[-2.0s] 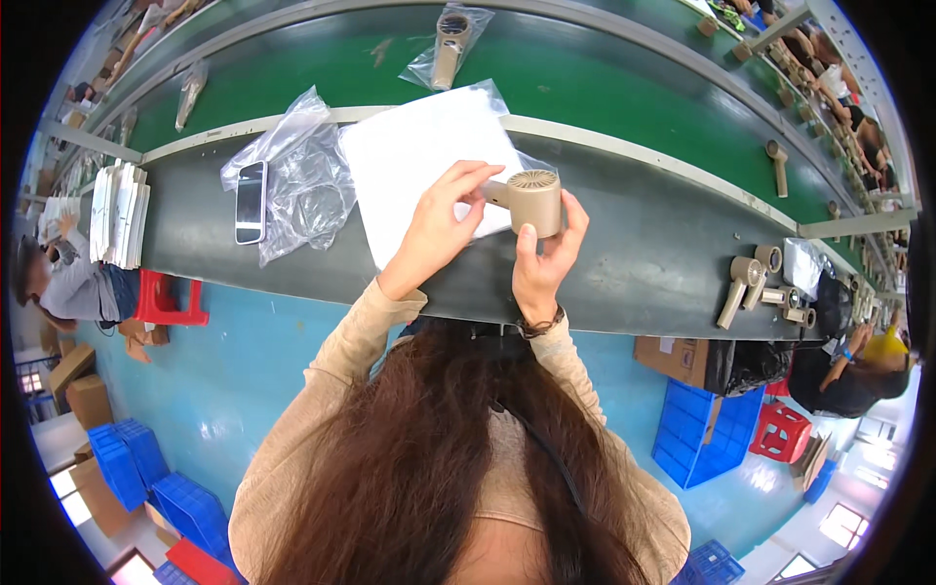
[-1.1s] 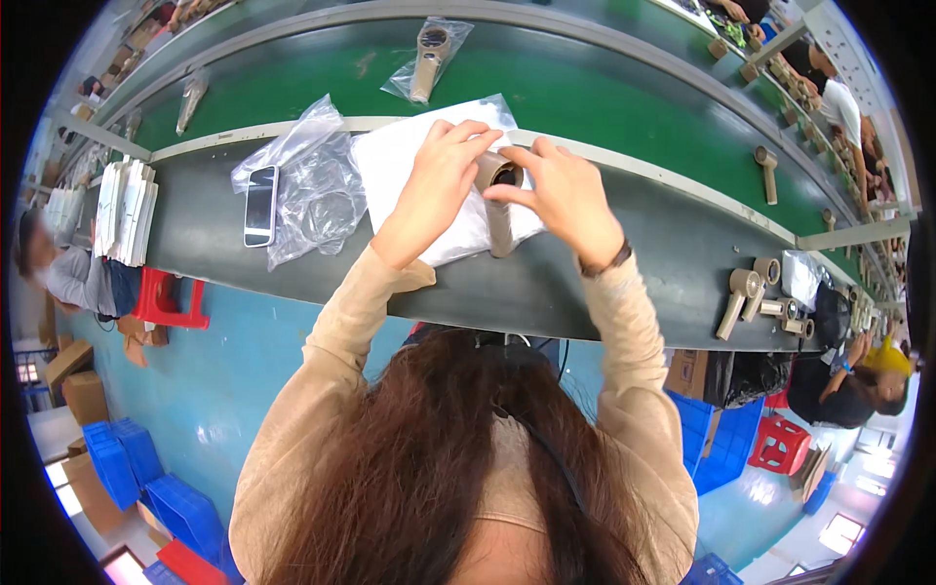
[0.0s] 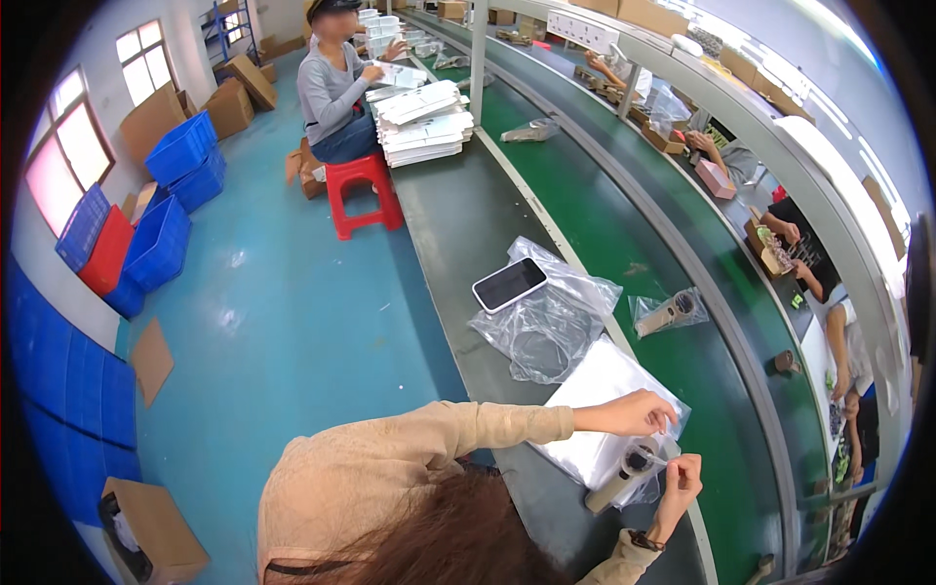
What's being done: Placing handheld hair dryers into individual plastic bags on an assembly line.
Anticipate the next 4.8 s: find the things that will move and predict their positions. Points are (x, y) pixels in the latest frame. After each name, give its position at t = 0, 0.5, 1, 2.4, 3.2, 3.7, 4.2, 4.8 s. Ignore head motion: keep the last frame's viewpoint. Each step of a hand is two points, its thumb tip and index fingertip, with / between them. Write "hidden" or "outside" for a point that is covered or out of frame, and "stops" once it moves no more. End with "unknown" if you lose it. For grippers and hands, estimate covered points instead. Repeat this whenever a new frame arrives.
beige handheld hair dryer: (624, 475) (657, 479) (739, 450) (722, 404) stops
beige handheld hair dryer: (763, 567) (763, 567) (763, 567) hidden (759, 512) (705, 529) (685, 520) (663, 483)
clear plastic bag: (633, 469) (660, 477) (733, 449) (717, 397) stops
left hand: (652, 427)/(671, 422) (680, 437)/(699, 422) (585, 494)/(598, 487) (614, 469)/(623, 466) (614, 467)/(621, 463) (608, 468)/(638, 461) (614, 477)/(656, 470) (638, 449)/(672, 455)
right hand: (666, 464)/(667, 467) (697, 471)/(693, 469) (759, 430)/(756, 434) (757, 529)/(769, 537) (766, 527)/(780, 527) (653, 542)/(689, 539) (621, 527)/(671, 536) (617, 474)/(660, 458)

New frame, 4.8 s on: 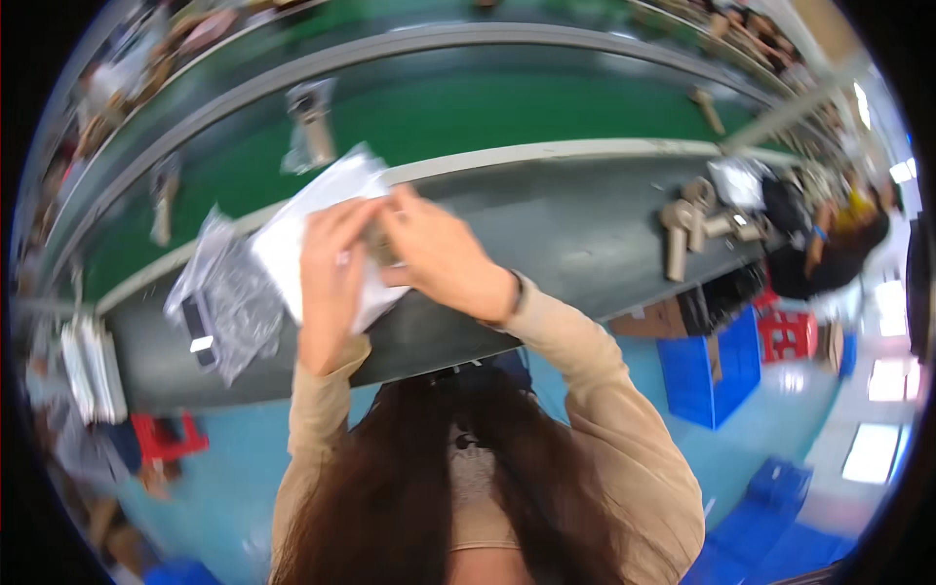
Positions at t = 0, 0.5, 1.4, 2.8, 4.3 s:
beige handheld hair dryer: (383, 241) (371, 254) (416, 77) (321, 104) (321, 104)
beige handheld hair dryer: (706, 108) (706, 108) (706, 108) (706, 108) (654, 95)
clear plastic bag: (376, 241) (362, 244) (414, 83) (318, 109) (318, 109)
left hand: (353, 246)/(373, 202) (325, 215)/(335, 181) (390, 281)/(389, 275) (378, 260)/(373, 249) (387, 276)/(390, 266)
right hand: (389, 269)/(379, 215) (365, 232)/(370, 222) (439, 25)/(444, 25) (422, 280)/(419, 268) (609, 90)/(626, 71)

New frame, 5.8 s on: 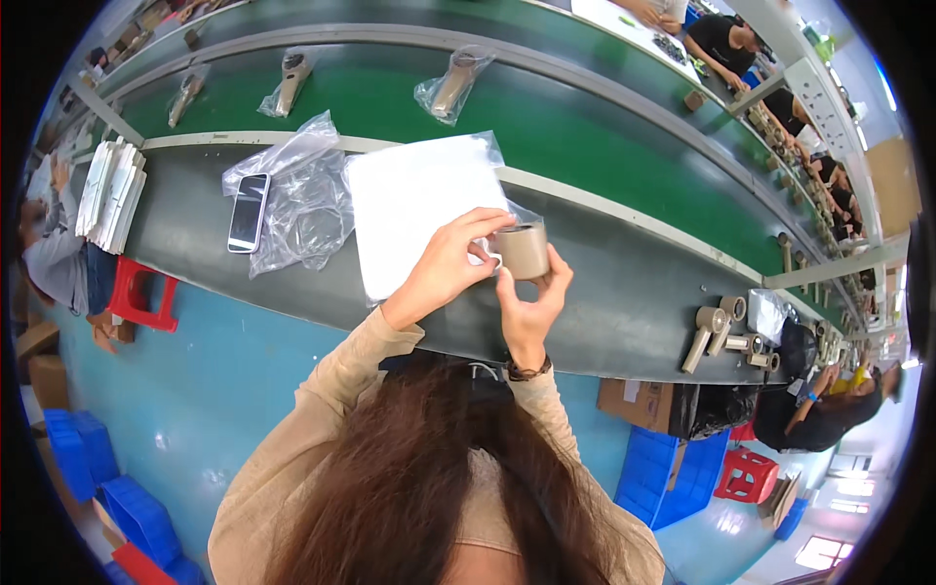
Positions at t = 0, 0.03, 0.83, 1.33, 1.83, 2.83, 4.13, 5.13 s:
beige handheld hair dryer: (519, 249) (515, 245) (419, 247) (424, 266) (460, 141) (278, 73) stops
clear plastic bag: (483, 241) (481, 238) (325, 286) (370, 288) (405, 108) (278, 73) stops
left hand: (487, 255)/(508, 218) (485, 250)/(508, 213) (485, 187)/(489, 173) (481, 182)/(502, 172) (484, 185)/(483, 160) (497, 244)/(498, 225) (499, 254)/(495, 233) (491, 265)/(507, 237)
right hand: (505, 271)/(547, 246) (504, 268)/(545, 240) (519, 203)/(523, 191) (528, 207)/(528, 201) (583, 123)/(579, 123) (621, 181)/(608, 177) (607, 230)/(597, 232) (605, 236)/(595, 236)

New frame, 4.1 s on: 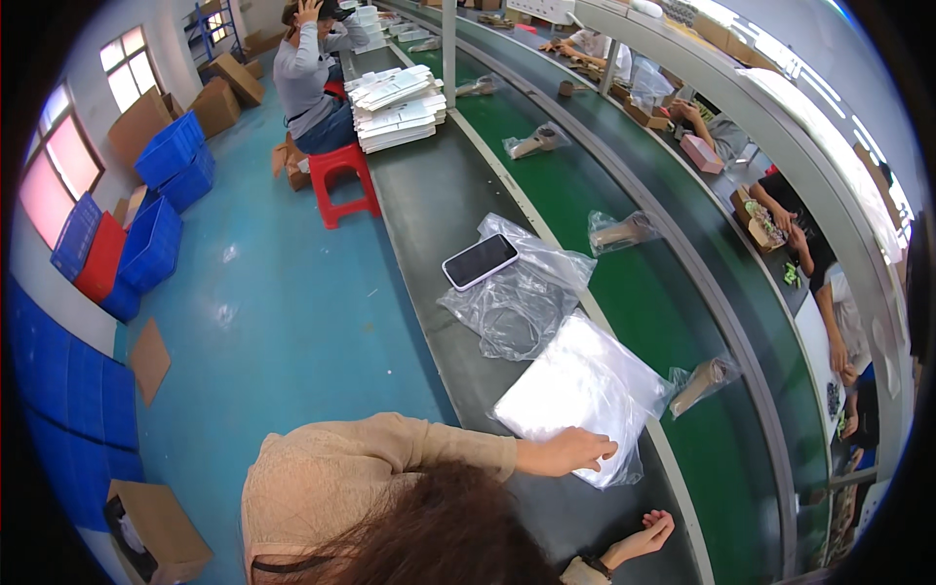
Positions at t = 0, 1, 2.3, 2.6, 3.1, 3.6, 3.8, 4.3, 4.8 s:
left hand: (594, 468)/(608, 454) (581, 468)/(610, 462) (587, 461)/(601, 455) (582, 461)/(599, 454) (582, 460)/(598, 453) (583, 461)/(597, 454) (582, 461)/(597, 454) (583, 459)/(597, 452) (567, 445)/(583, 441)
right hand: (668, 516)/(661, 511) (663, 518)/(656, 513) (669, 504)/(650, 500) (666, 507)/(654, 489) (667, 503)/(660, 482) (661, 501)/(650, 489) (662, 504)/(652, 487) (661, 498)/(649, 485) (652, 493)/(644, 476)

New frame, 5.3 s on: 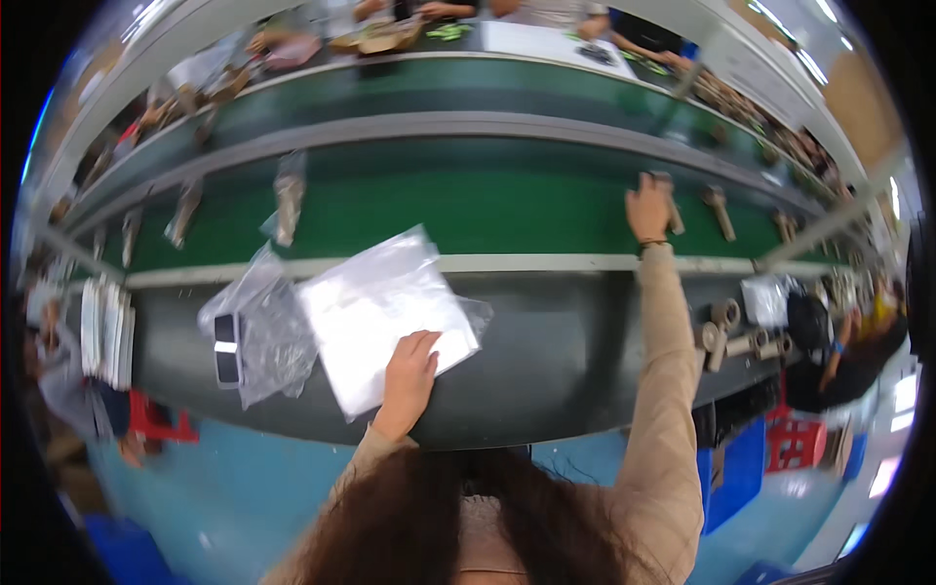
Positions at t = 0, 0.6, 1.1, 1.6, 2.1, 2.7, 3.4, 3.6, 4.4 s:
beige handheld hair dryer: (667, 197) (663, 181) (487, 340) (440, 342) (415, 306) (435, 286) (424, 339) (422, 306) (476, 170)
clear plastic bag: hidden hidden (413, 340) (422, 330) (422, 294) (440, 281) (429, 334) (427, 301) (475, 171)
left hand: (434, 353)/(436, 334) (425, 350)/(433, 319) (420, 340)/(425, 309) (416, 321)/(401, 300) (402, 282)/(398, 277) (387, 255)/(386, 251) (394, 272)/(390, 263) (396, 264)/(384, 244) (432, 357)/(429, 355)
right hand: (631, 190)/(643, 174) (648, 168)/(669, 156) (511, 354)/(542, 320) (445, 356)/(468, 317) (428, 321)/(429, 270) (455, 292)/(446, 248) (431, 309)/(431, 308) (457, 243)/(457, 244) (567, 148)/(577, 141)

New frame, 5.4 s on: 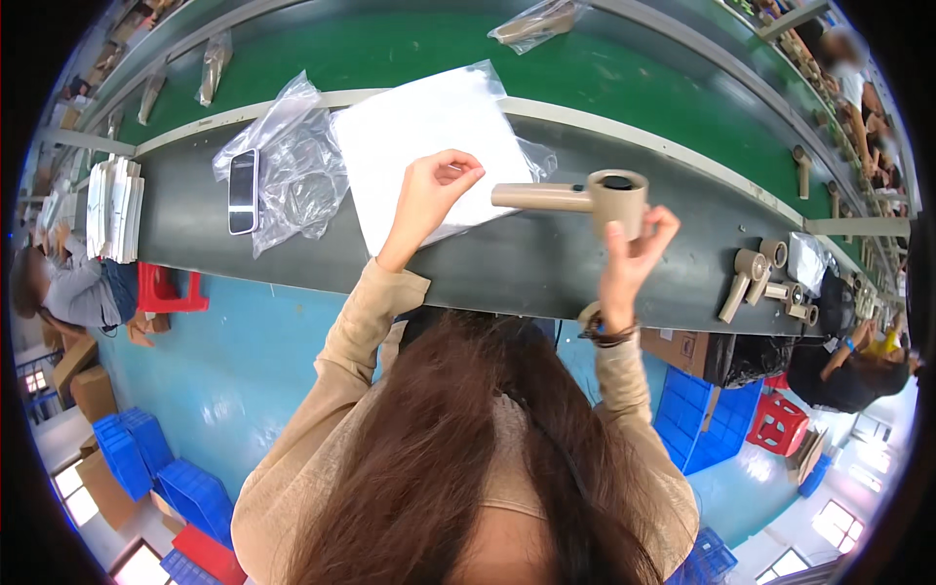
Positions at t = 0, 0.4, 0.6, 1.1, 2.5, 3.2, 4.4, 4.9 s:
beige handheld hair dryer: (592, 200) (519, 195) (492, 181) (486, 154) (544, 43) stops
beige handheld hair dryer: (803, 168) (803, 168) (803, 168) (803, 168) (803, 168) (779, 149) (551, 181) (494, 171)
clear plastic bag: hidden (490, 179) (486, 165) (495, 150) (542, 43) stops
clear plastic bag: hidden hidden hidden hidden hidden hidden (463, 181) (472, 162)
left hand: (480, 173)/(477, 170) (486, 161)/(491, 159) (479, 136)/(482, 132) (455, 95)/(451, 91) (469, 187)/(469, 177) (442, 205)/(448, 190) (476, 193)/(497, 149) (476, 176)/(505, 126)
right hand: (611, 222)/(649, 211) (513, 207)/(566, 181) (486, 202)/(502, 153) (500, 141)/(502, 137) (658, 63)/(665, 63) (750, 123)/(765, 118) (541, 205)/(607, 194) (505, 202)/(537, 159)

